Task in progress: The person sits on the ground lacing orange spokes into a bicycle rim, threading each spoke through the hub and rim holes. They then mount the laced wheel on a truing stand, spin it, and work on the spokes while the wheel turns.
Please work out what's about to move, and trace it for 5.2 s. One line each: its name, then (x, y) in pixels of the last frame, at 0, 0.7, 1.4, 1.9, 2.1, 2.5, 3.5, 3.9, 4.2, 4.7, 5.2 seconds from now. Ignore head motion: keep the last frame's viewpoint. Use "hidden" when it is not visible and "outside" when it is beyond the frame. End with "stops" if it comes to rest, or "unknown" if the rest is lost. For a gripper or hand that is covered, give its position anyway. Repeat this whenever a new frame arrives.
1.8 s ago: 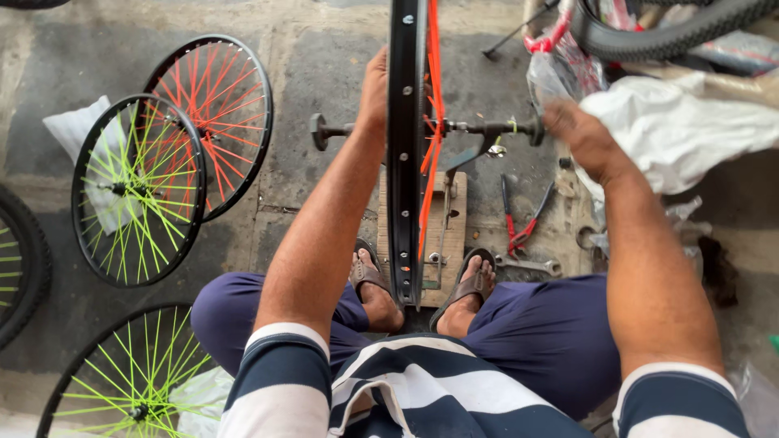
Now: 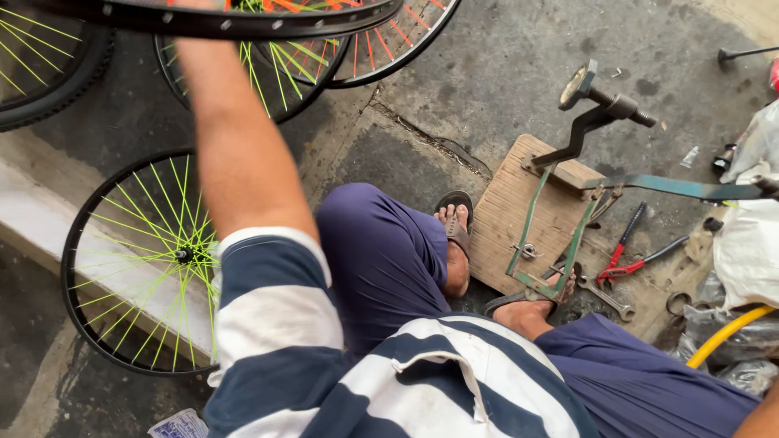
black wheel with neon green spokes: (177, 257) (177, 257) (179, 263) (180, 269) (153, 286) (3, 168) outside (768, 282) (754, 260) (732, 227) (734, 211)

